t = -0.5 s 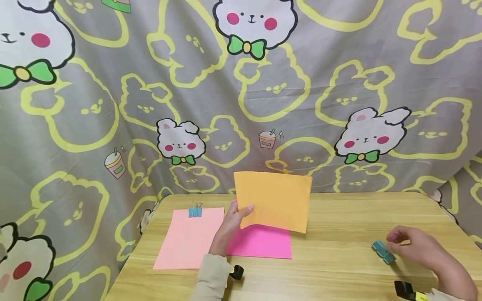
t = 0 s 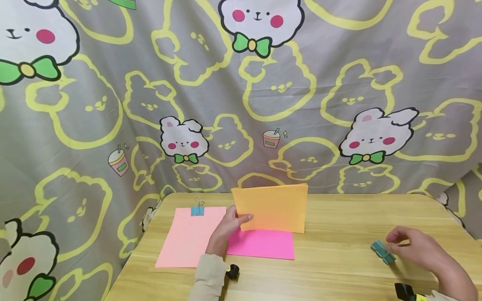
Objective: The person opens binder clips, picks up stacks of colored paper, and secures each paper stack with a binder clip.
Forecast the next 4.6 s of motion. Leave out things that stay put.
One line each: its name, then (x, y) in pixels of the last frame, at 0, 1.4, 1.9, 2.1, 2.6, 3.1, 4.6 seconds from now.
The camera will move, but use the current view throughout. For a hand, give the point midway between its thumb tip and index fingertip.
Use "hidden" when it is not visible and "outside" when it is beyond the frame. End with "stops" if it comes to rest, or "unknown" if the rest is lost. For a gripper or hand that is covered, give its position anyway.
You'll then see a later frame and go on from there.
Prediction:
orange paper stack: (271, 208) (272, 207) (269, 205) (270, 207) (271, 206) (274, 208) (285, 216)
blue binder clip: (383, 253) (378, 247) (377, 233) (377, 226) (371, 222) (362, 220) (342, 220)
left hand: (254, 214) (257, 210) (253, 208) (253, 208) (254, 208) (257, 208) (268, 215)
right hand: (389, 246) (383, 244) (387, 232) (386, 226) (382, 218) (373, 218) (351, 225)

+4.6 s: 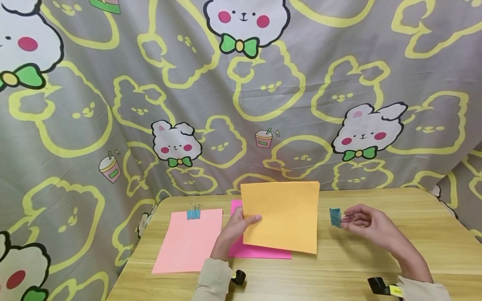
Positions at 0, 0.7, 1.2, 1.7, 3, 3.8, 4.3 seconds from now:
orange paper stack: (280, 216) (285, 219) (285, 220) (285, 221) (289, 222) (291, 218) (309, 234)
blue binder clip: (337, 217) (331, 218) (330, 220) (330, 220) (322, 220) (325, 219) (336, 219)
left hand: (263, 215) (267, 217) (267, 217) (267, 217) (270, 217) stops
right hand: (345, 221) (340, 220) (340, 222) (341, 222) (332, 221) (336, 217) (345, 209)

